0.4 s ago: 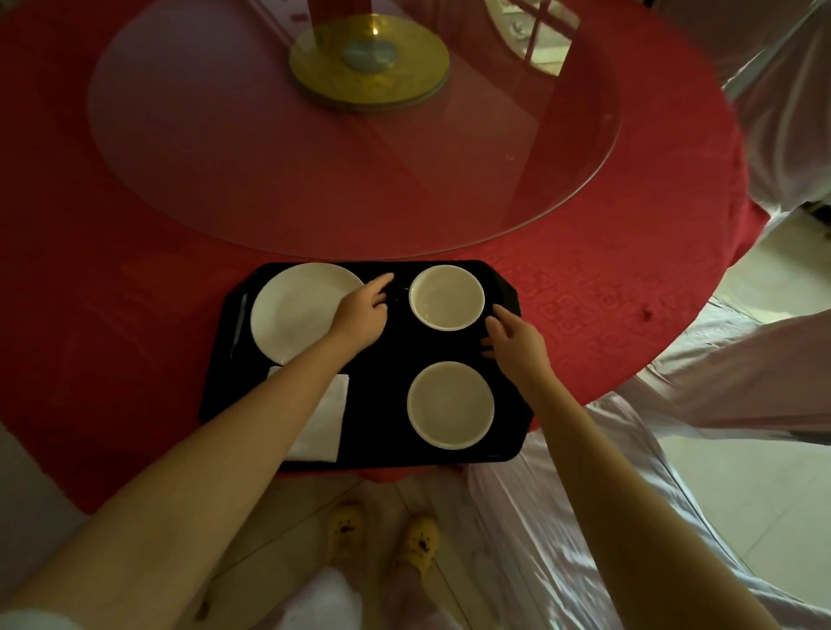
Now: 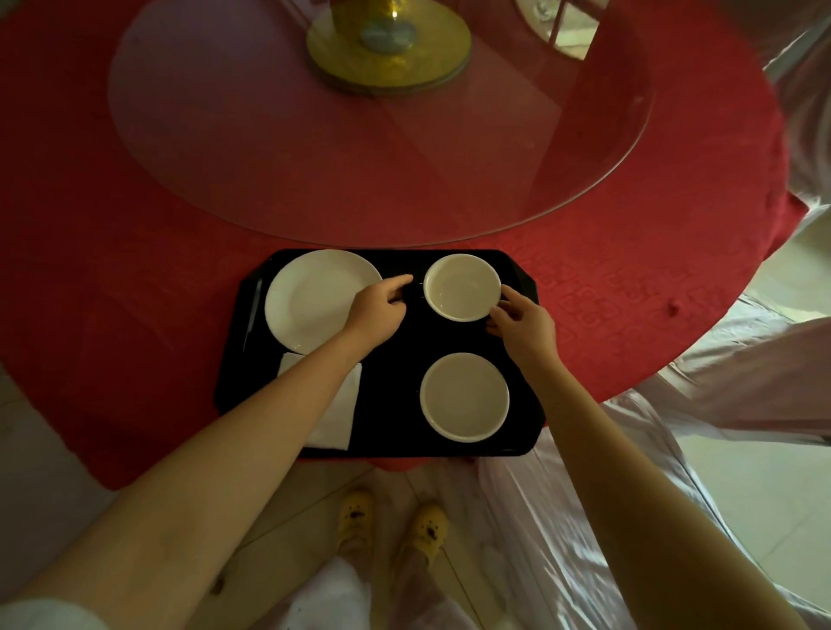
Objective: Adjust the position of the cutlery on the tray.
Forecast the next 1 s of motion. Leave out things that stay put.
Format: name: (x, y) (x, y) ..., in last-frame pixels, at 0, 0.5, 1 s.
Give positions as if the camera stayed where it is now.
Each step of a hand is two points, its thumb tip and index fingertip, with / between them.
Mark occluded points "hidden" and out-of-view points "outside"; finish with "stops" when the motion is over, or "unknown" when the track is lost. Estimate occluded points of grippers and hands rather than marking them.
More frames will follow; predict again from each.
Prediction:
left hand: (400, 304)/(408, 275) (291, 324)/(293, 296) (268, 336)/(275, 309)
right hand: (495, 307)/(500, 283) (504, 308)/(500, 294) (356, 348)/(358, 332)

